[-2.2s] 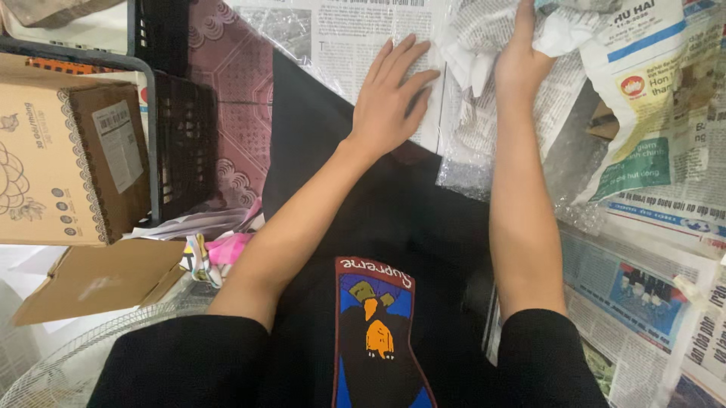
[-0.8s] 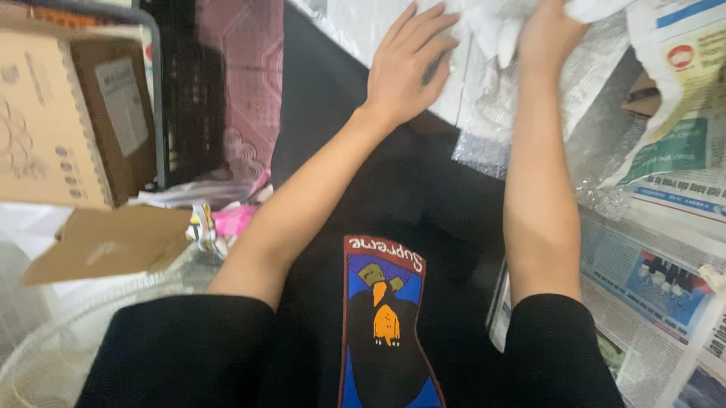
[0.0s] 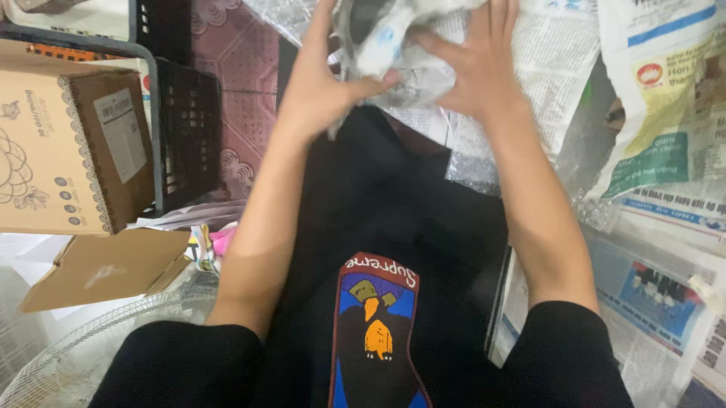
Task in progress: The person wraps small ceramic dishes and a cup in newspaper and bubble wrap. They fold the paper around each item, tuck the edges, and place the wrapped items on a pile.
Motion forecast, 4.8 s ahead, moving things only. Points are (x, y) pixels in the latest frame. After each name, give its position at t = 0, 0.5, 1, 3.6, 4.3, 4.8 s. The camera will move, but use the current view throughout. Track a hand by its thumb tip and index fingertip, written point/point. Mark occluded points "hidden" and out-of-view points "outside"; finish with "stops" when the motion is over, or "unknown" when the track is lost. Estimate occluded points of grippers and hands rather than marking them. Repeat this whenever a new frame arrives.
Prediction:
newspaper sheet with blue 'an toàn' headline: (558, 68) (558, 68) (558, 68) (363, 3) outside (381, 49)
left hand: (384, 76)/outside (344, 57)/(352, 28) (506, 93)/(482, 8) (315, 42)/(320, 39) (344, 74)/(336, 27) (347, 79)/(330, 12)

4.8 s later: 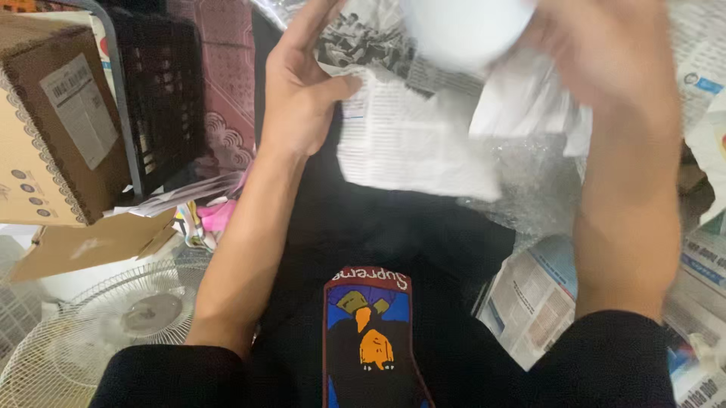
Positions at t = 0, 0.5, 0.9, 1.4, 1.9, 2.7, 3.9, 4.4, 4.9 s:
small white dish with blue rim: (467, 28) (428, 146) (413, 147) (437, 99) (409, 126) (403, 111) (395, 120) hidden hidden
newspaper sheet with blue 'an toàn' headline: (408, 113) (391, 130) (405, 153) (412, 139) (412, 146) (429, 99) (398, 109) (413, 102) (424, 113)
left hand: (358, 87)/outside (356, 87)/(309, 51) (362, 105)/(371, 86) (366, 114)/(364, 62) (396, 134)/(402, 98) (386, 109)/(395, 86) (386, 110)/(389, 83) (395, 129)/(404, 99) (418, 165)/(419, 116)
right hand: (516, 15)/(499, 15) (461, 152)/(451, 143) (443, 147)/(430, 144) (464, 117)/(450, 122) (429, 142)/(423, 151) (420, 170)/(428, 115) (396, 211)/(436, 118) (403, 144)/(448, 110) (420, 134)/(458, 115)

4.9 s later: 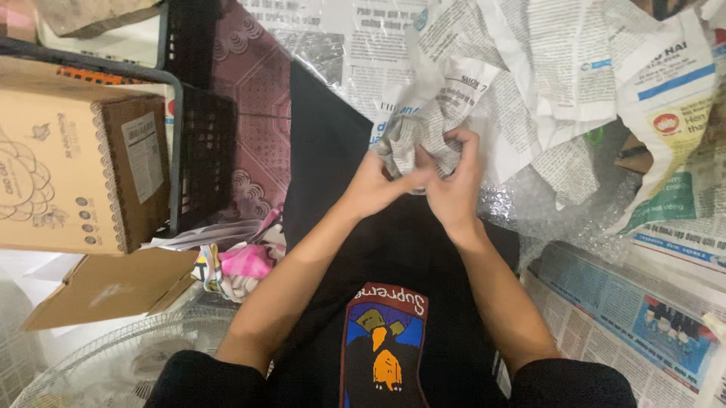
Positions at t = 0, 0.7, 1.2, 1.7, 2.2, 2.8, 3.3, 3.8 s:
small white dish with blue rim: hidden hidden hidden (430, 127) (416, 142) hidden hidden hidden
newspaper sheet with blue 'an toàn' headline: (422, 134) (410, 155) (403, 142) (412, 129) (406, 143) (407, 97) (426, 92) (432, 93)
newspaper sheet with blue 'Ấm lòng' headline: (571, 66) (571, 66) (571, 66) (571, 66) (571, 66) (571, 66) (514, 77) (483, 85)
left hand: (420, 174)/(418, 139) (388, 154)/(404, 145) (388, 121)/(413, 110) (388, 87)/(402, 110) (378, 93)/(389, 124) (417, 119)/(411, 87) (421, 117)/(420, 90) (414, 119)/(430, 96)
right hand: (420, 150)/(447, 133) (422, 154)/(441, 114) (398, 177)/(414, 146) (417, 137)/(423, 134) (391, 126)/(416, 146) (469, 75)/(494, 55) (547, 52)/(559, 33) (524, 68)/(512, 57)

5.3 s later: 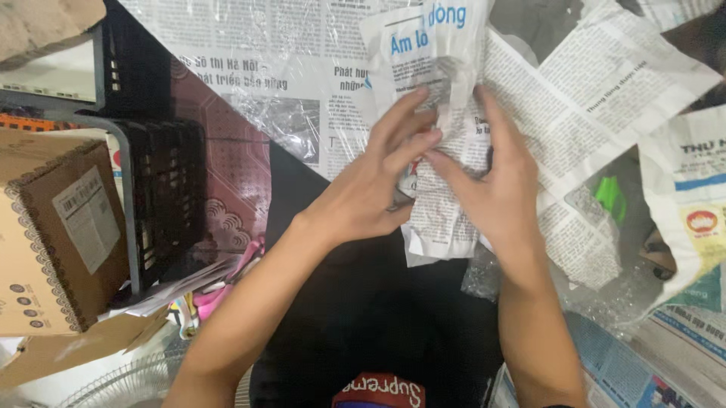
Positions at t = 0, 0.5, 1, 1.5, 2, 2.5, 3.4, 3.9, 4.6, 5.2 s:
newspaper sheet with blue 'an toàn' headline: (415, 172) (416, 146) (442, 140) (421, 173) hidden hidden hidden hidden hidden hidden
newspaper sheet with blue 'Ấm lòng' headline: (437, 119) (440, 107) (481, 126) (446, 195) (423, 244) (414, 233) (457, 188) (453, 183) (455, 225) (450, 170)
newspaper sheet with blue 'Ngọc Linh' headline: (579, 102) (579, 102) (579, 102) (579, 102) (579, 102) (454, 150) (440, 173) (440, 173) (440, 173) (562, 141)
left hand: (410, 197)/(440, 132) (435, 173)/(416, 86) (431, 162)/(359, 77) (426, 198)/(436, 174) (416, 196)/(432, 163) (403, 169)/(420, 149) (414, 173)/(426, 162) (441, 207)/(456, 136) (430, 209)/(478, 167) (443, 150)/(445, 106)
right hand: (431, 155)/(479, 87) (439, 147)/(471, 92) (457, 151)/(493, 108) (458, 196)/(488, 143) (451, 203)/(441, 190) (407, 274)/(427, 195) (456, 186)/(500, 139) (450, 173)/(458, 146) (476, 184)/(481, 177) (515, 113)/(661, 77)

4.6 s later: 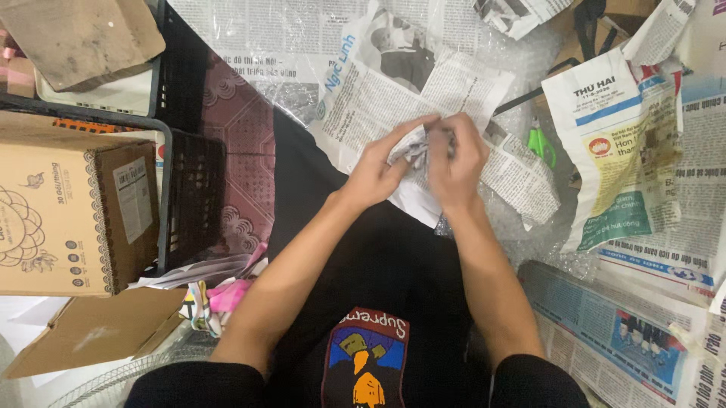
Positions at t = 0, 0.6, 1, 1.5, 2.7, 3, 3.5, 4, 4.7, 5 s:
newspaper sheet with blue 'Ấm lòng' headline: (417, 151) (412, 111) (431, 103) (438, 108) (414, 104) (416, 98) hidden hidden hidden hidden
newspaper sheet with blue 'Ngọc Linh' headline: (403, 91) (482, 79) (491, 81) (412, 87) (413, 105) (416, 103) (430, 102) (423, 115) (427, 104) (430, 100)
left hand: (404, 160)/(434, 114) (409, 110)/(409, 81) (428, 101)/(426, 64) (434, 104)/(431, 71) (414, 110)/(428, 78) (422, 113)/(435, 86) (349, 61)/(348, 37) (407, 149)/(392, 102) (419, 110)/(410, 87) (416, 108)/(407, 83)
right hand: (434, 129)/(439, 129) (463, 90)/(548, 47) (527, 96)/(617, 59) (481, 95)/(478, 95) (446, 126)/(469, 73) (435, 123)/(437, 95) (460, 124)/(471, 86) (442, 125)/(439, 102) (444, 126)/(440, 112) (439, 126)/(442, 106)

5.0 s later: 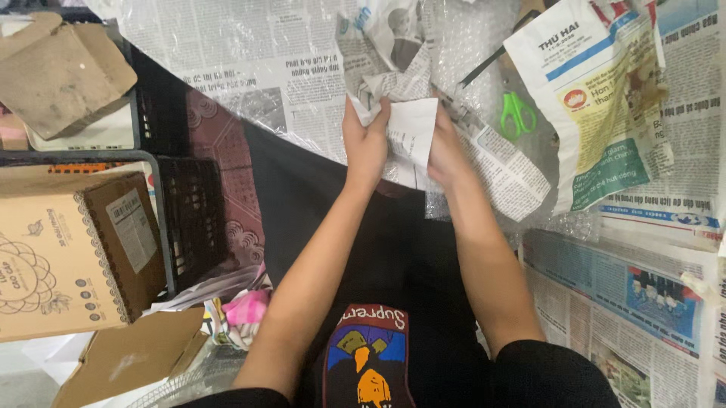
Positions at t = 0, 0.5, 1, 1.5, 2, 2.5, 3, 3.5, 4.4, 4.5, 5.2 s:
newspaper sheet with blue 'Ngọc Linh' headline: (395, 91) (392, 101) (399, 90) (396, 95) (369, 87) (378, 97) (401, 98) (403, 111) (392, 144) (392, 141) (396, 138)
left hand: (385, 101)/(372, 78) (382, 103)/(369, 83) (388, 108)/(366, 84) (405, 120)/(386, 85) (375, 105)/(373, 89) (384, 119)/(385, 105) (399, 130)/(395, 106) (329, 134)/(388, 94) (384, 140)/(391, 116) (376, 148)/(395, 130) (393, 130)/(391, 103)
right hand: (415, 113)/(416, 93) (410, 116)/(410, 97) (414, 111)/(422, 84) (426, 106)/(424, 87) (413, 161)/(403, 80) (394, 162)/(417, 90) (411, 128)/(434, 84) (418, 129)/(423, 96) (401, 143)/(407, 100) (403, 143)/(393, 100) (401, 133)/(401, 104)

